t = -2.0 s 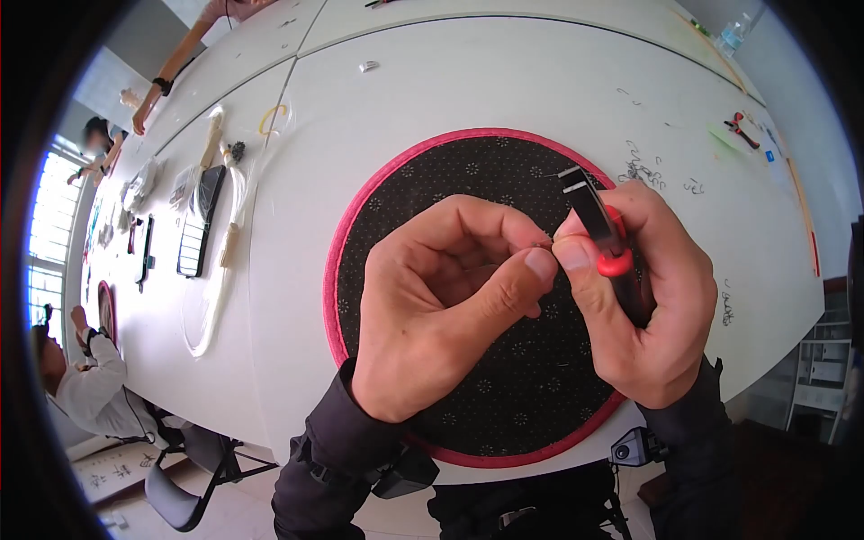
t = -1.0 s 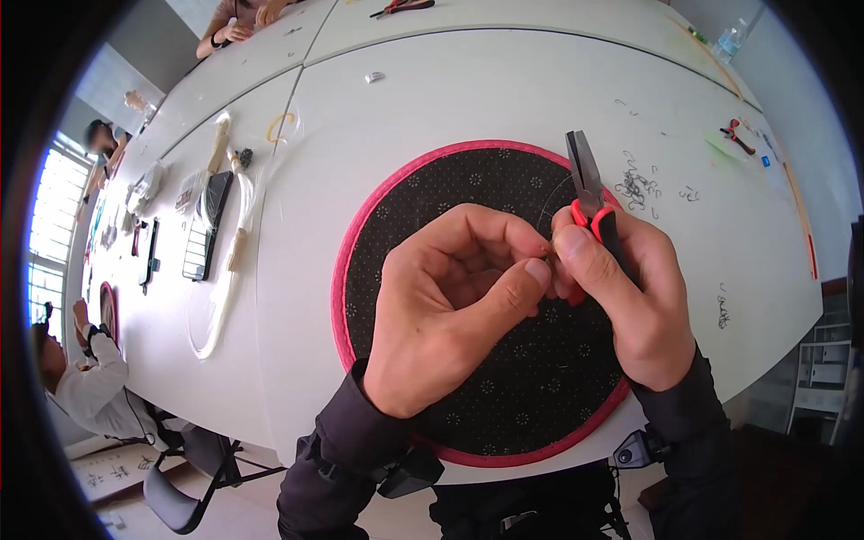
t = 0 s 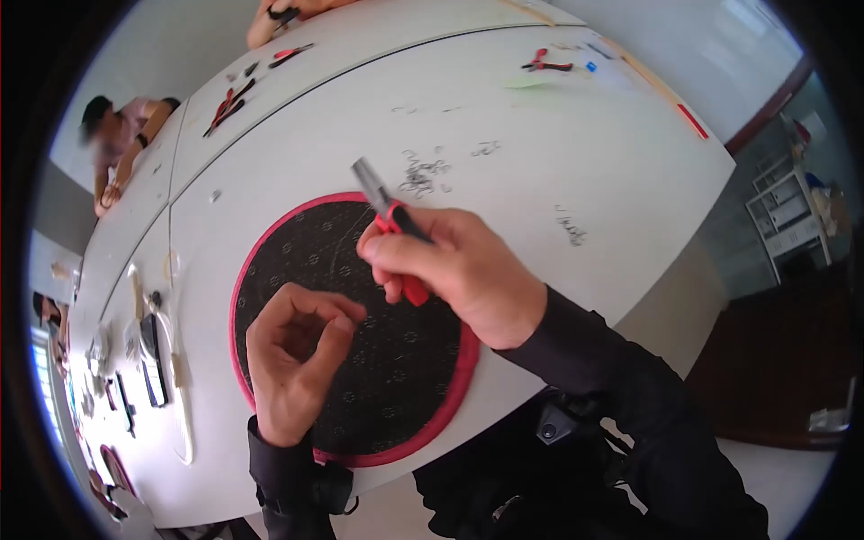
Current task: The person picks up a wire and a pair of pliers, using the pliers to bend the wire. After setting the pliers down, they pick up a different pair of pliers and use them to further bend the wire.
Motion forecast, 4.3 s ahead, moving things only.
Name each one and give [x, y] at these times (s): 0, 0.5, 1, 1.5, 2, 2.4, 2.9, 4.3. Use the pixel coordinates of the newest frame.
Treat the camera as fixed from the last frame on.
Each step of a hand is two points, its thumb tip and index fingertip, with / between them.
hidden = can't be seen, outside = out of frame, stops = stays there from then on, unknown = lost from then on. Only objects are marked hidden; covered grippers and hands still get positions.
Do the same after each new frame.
red-handled flat-nose pliers: [396, 227] [564, 196] [667, 191] [648, 187] [657, 170] [701, 170] [654, 211] [343, 256]
left hand: [344, 323]/[340, 321] [467, 317]/[458, 318] [577, 252]/[565, 253] [562, 238]/[560, 225] [583, 230]/[576, 203] [510, 201]/[506, 188] [584, 264]/[589, 248] [181, 321]/[176, 319]
right hand: [366, 240]/[364, 261] [583, 206]/[555, 218] [667, 199]/[672, 196] [652, 195]/[655, 194] [655, 178]/[661, 180] [691, 172]/[695, 176] [648, 235]/[661, 215] [329, 276]/[330, 256]

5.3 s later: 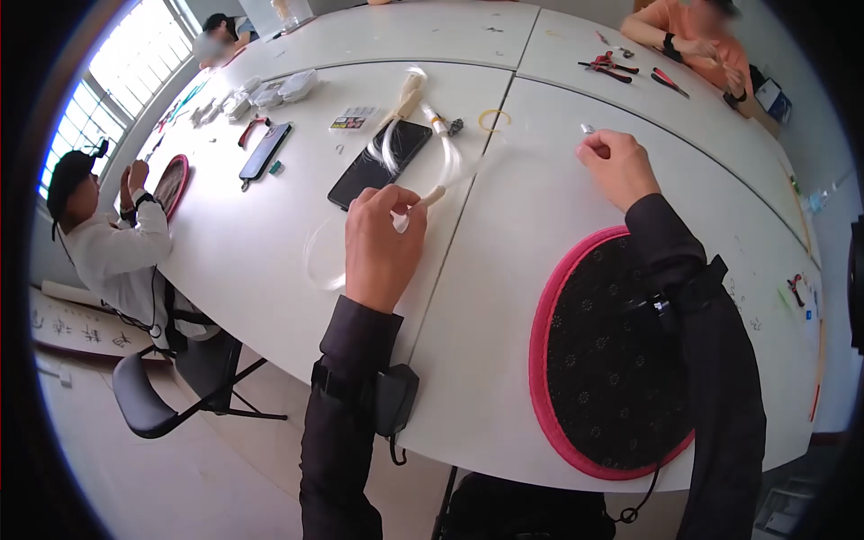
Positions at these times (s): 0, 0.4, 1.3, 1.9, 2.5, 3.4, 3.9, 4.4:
thin clear line strand: [533, 140] [556, 142] [700, 343] [706, 369] [667, 373] [692, 289] [696, 311] [695, 326]
left hand: [420, 211]/[412, 203] [417, 212]/[409, 203] [699, 312]/[689, 326] [708, 317]/[704, 326] [656, 379]/[661, 362] [678, 260]/[672, 265] [689, 298]/[689, 301] [703, 311]/[701, 317]
right hand: [580, 149]/[585, 150] [617, 138]/[620, 143] [699, 375]/[703, 372] [704, 412]/[706, 412] [720, 420]/[728, 409] [712, 316]/[713, 316] [707, 324]/[701, 330] [694, 331]/[688, 335]

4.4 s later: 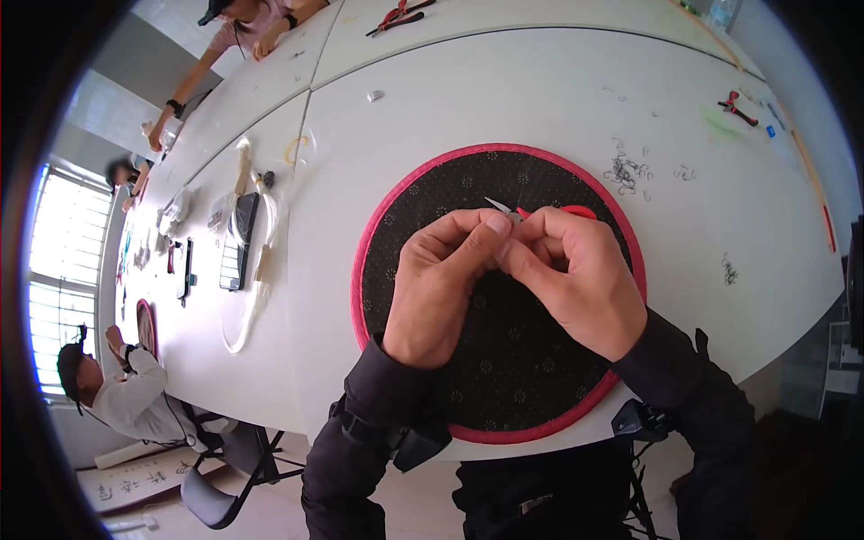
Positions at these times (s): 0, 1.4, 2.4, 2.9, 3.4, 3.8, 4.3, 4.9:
thin clear line strand: [505, 240] [513, 226] [514, 230] [512, 227] [512, 227] [513, 228] [496, 231] [504, 210]
left hand: [494, 219]/[511, 224] [507, 235]/[508, 236] [501, 237]/[501, 238] [505, 243]/[500, 237] [493, 240]/[492, 237] [498, 243]/[493, 241] [453, 216]/[477, 222] [443, 220]/[470, 230]
right hand: [505, 248]/[513, 252] [527, 224]/[528, 229] [526, 219]/[530, 227] [522, 225]/[524, 229] [527, 216]/[531, 226] [526, 217]/[530, 230] [500, 262]/[508, 266] [553, 184]/[534, 195]

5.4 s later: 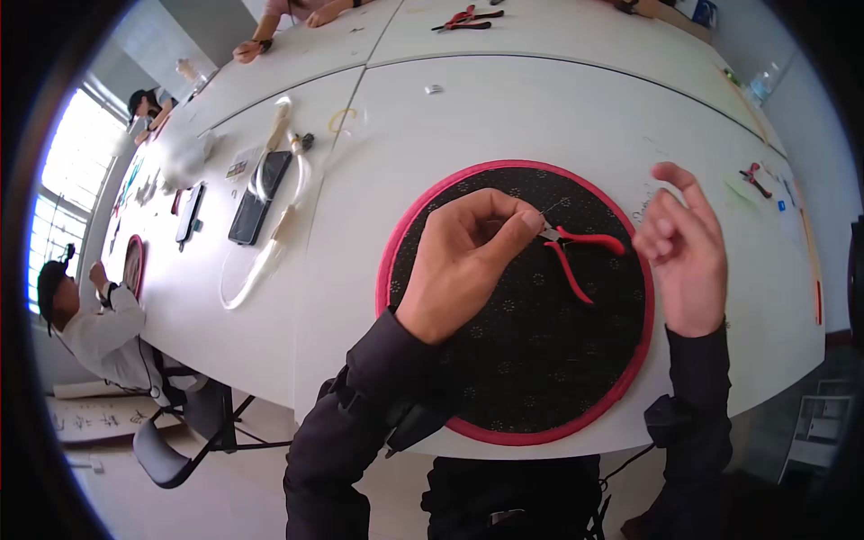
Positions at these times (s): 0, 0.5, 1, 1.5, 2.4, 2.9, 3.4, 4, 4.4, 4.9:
thin clear line strand: [594, 200] [561, 228] [555, 256] [599, 213] [559, 242] stops
left hand: [534, 216]/[535, 226] [548, 224]/[555, 238] [539, 248]/[555, 261] [549, 230]/[546, 243] [541, 254]/[537, 247] [541, 252]/[536, 247] [544, 252]/[545, 238] [541, 245]/[532, 243] stops
right hand: [671, 196]/[651, 173] [575, 234]/[546, 261] [581, 217]/[520, 258] [669, 189]/[641, 185] [578, 237]/[571, 237] [567, 248]/[567, 251] [568, 245]/[568, 251] [586, 227]/[582, 231] [576, 240]/[578, 244] [576, 248]/[582, 249]

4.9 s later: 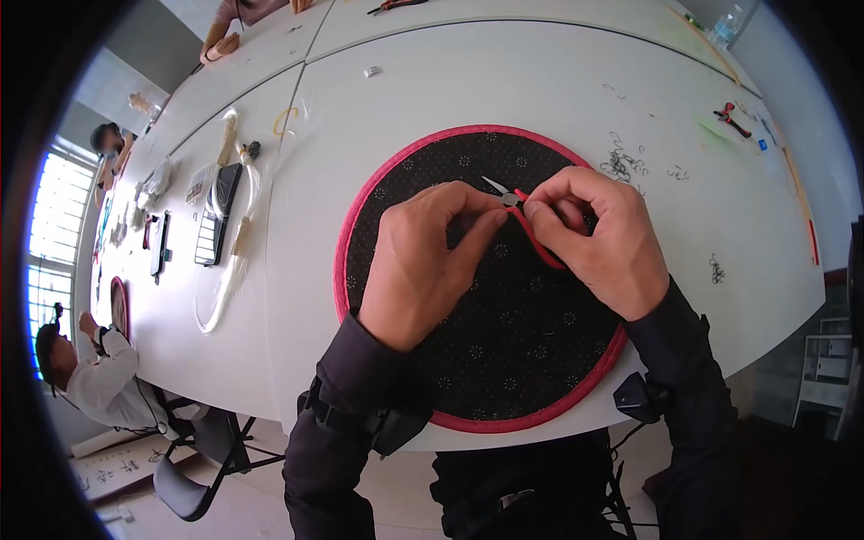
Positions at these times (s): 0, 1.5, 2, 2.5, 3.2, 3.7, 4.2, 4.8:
right hand: [537, 211]/[545, 211] [524, 207]/[530, 223] [527, 206]/[530, 223] [529, 200]/[525, 212] [540, 205]/[537, 195] [535, 201]/[531, 204] [525, 222]/[527, 214] [540, 197]/[535, 205]

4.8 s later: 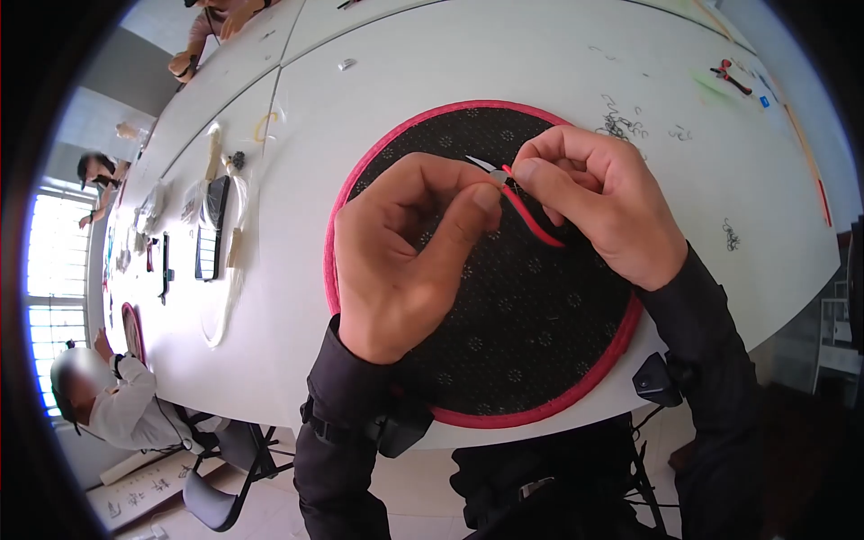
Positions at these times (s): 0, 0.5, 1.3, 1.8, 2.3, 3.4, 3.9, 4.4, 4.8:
thin clear line strand: [504, 184] [480, 172] [516, 206] [509, 196] [493, 186] [489, 181] [516, 202] [506, 193] [490, 181]
small metal wire hook: [509, 170] [493, 184] [501, 187] [505, 188] [497, 190] [493, 186] [503, 186] [503, 186] [494, 183]
left hand: [487, 192]/[484, 192] [458, 166]/[454, 168] [498, 219]/[495, 216] [496, 207]/[485, 201] [475, 191]/[467, 188] [469, 187]/[461, 180] [499, 216]/[489, 212] [494, 205]/[486, 199] [471, 190]/[464, 185]
right hand: [524, 170]/[521, 180] [512, 193]/[511, 194] [520, 184]/[520, 185] [516, 194]/[514, 202] [520, 211]/[518, 201] [517, 210]/[513, 200] [527, 186]/[532, 180] [519, 196]/[520, 199] [516, 206]/[515, 198]

